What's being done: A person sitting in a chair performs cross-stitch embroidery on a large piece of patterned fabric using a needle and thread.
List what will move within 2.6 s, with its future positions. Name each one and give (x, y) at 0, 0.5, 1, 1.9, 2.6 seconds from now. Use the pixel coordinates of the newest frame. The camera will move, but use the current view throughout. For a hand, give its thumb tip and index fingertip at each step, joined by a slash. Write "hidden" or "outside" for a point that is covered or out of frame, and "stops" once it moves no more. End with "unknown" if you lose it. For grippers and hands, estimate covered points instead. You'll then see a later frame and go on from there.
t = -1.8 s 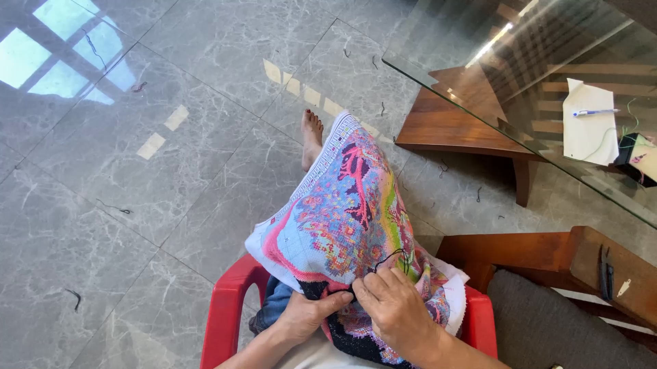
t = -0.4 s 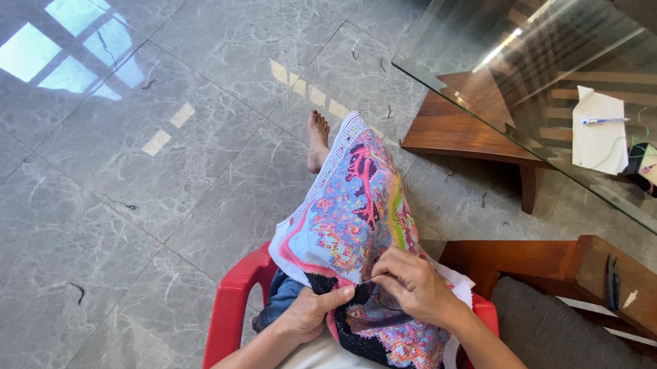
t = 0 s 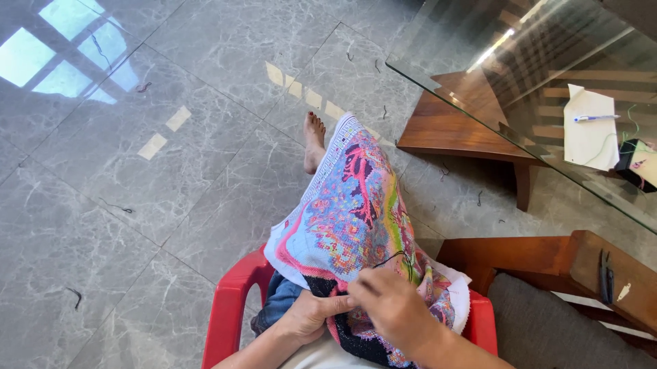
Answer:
needle with black thread: (354, 288) (384, 266) (368, 273) (352, 281) (350, 279)
left hand: (357, 301)/(358, 265) (352, 297)/(352, 264) (347, 292)/(346, 261) (346, 288)/(346, 259) (344, 288)/(341, 290)
right hand: (358, 291)/(351, 285) (421, 260)/(400, 270) unknown

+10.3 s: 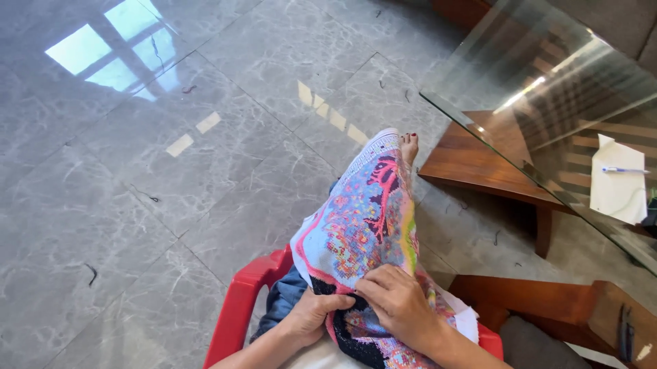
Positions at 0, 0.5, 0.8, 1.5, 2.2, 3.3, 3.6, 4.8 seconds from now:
needle with black thread: (356, 292) (460, 216) (632, 153) (378, 277) (365, 291) (363, 289) (363, 290) (360, 302)
left hand: (354, 302)/(355, 269) (354, 298)/(350, 272) (351, 299)/(348, 270) (355, 295)/(363, 273) (357, 298)/(362, 274) (356, 295)/(363, 278) (357, 298)/(364, 281) (370, 312)/(372, 283)
right hand: (359, 291)/(357, 286) (526, 187)/(506, 203) (652, 161)/(631, 165) (389, 289)/(379, 282) (375, 299)/(369, 288) (369, 291)/(364, 286) (370, 292)/(364, 289) (367, 304)/(361, 299)

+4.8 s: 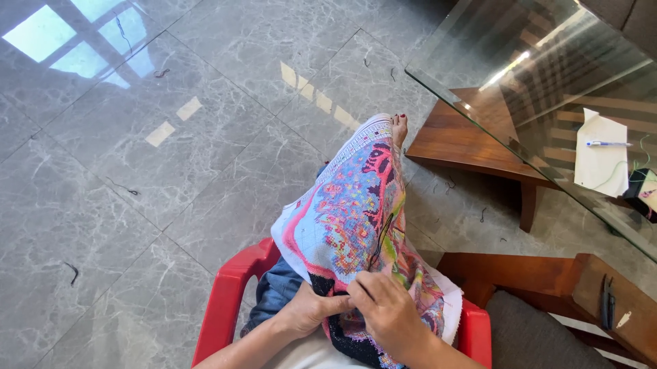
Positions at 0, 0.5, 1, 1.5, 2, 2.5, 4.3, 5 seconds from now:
needle with black thread: (349, 290) (404, 297) (462, 303) (363, 291) (361, 294) (361, 291) hidden (358, 290)
left hand: (359, 299)/(361, 270) (349, 288)/(353, 262) (355, 301)/(358, 265) (354, 303)/(359, 272) (357, 301)/(359, 267) (352, 296)/(355, 272) stops

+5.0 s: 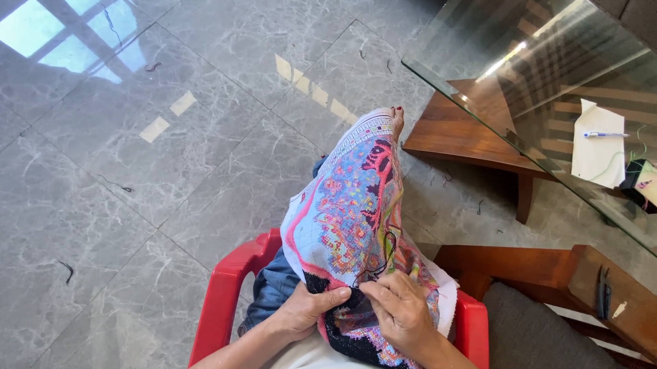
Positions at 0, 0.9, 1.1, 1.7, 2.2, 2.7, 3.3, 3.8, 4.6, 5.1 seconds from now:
needle with black thread: (357, 286) (359, 287) (359, 288) (359, 286) (356, 287) (365, 289) (353, 293) (360, 294) (369, 295) (360, 291)
left hand: (349, 293)/(354, 270) (351, 293)/(352, 267) (353, 292)/(350, 263) (350, 292)/(353, 272) (349, 293)/(355, 268) (355, 299)/(359, 273) (362, 305)/(362, 276) (351, 297)/(354, 268) stops
right hand: (368, 293)/(363, 283) (368, 291)/(363, 284) (369, 293)/(361, 285) (364, 287)/(363, 286) (362, 285)/(360, 288) (370, 290)/(372, 289) (356, 304)/(356, 299) unknown

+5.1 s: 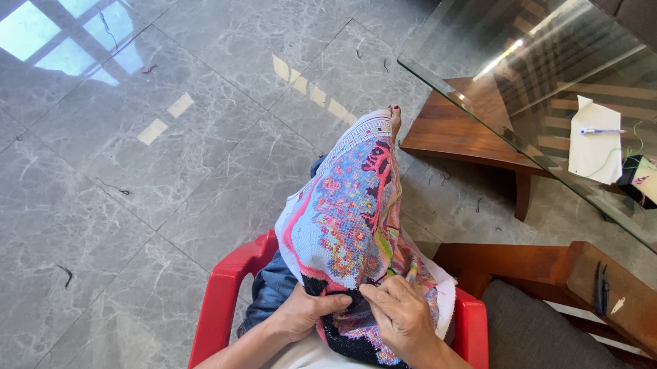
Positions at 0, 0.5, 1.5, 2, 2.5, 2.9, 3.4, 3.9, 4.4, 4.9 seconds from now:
needle with black thread: (358, 289) (358, 292) (357, 285) (348, 296) (422, 259) (609, 195) (361, 279) (355, 288) stops
right hand: (367, 295)/(362, 282) (371, 293)/(361, 288) (367, 293)/(361, 280) (359, 298)/(354, 290) (464, 243)/(450, 262) outside/(617, 219) (368, 288)/(364, 280) (366, 294)/(362, 283) (370, 291)/(360, 287) (364, 294)/(363, 287)

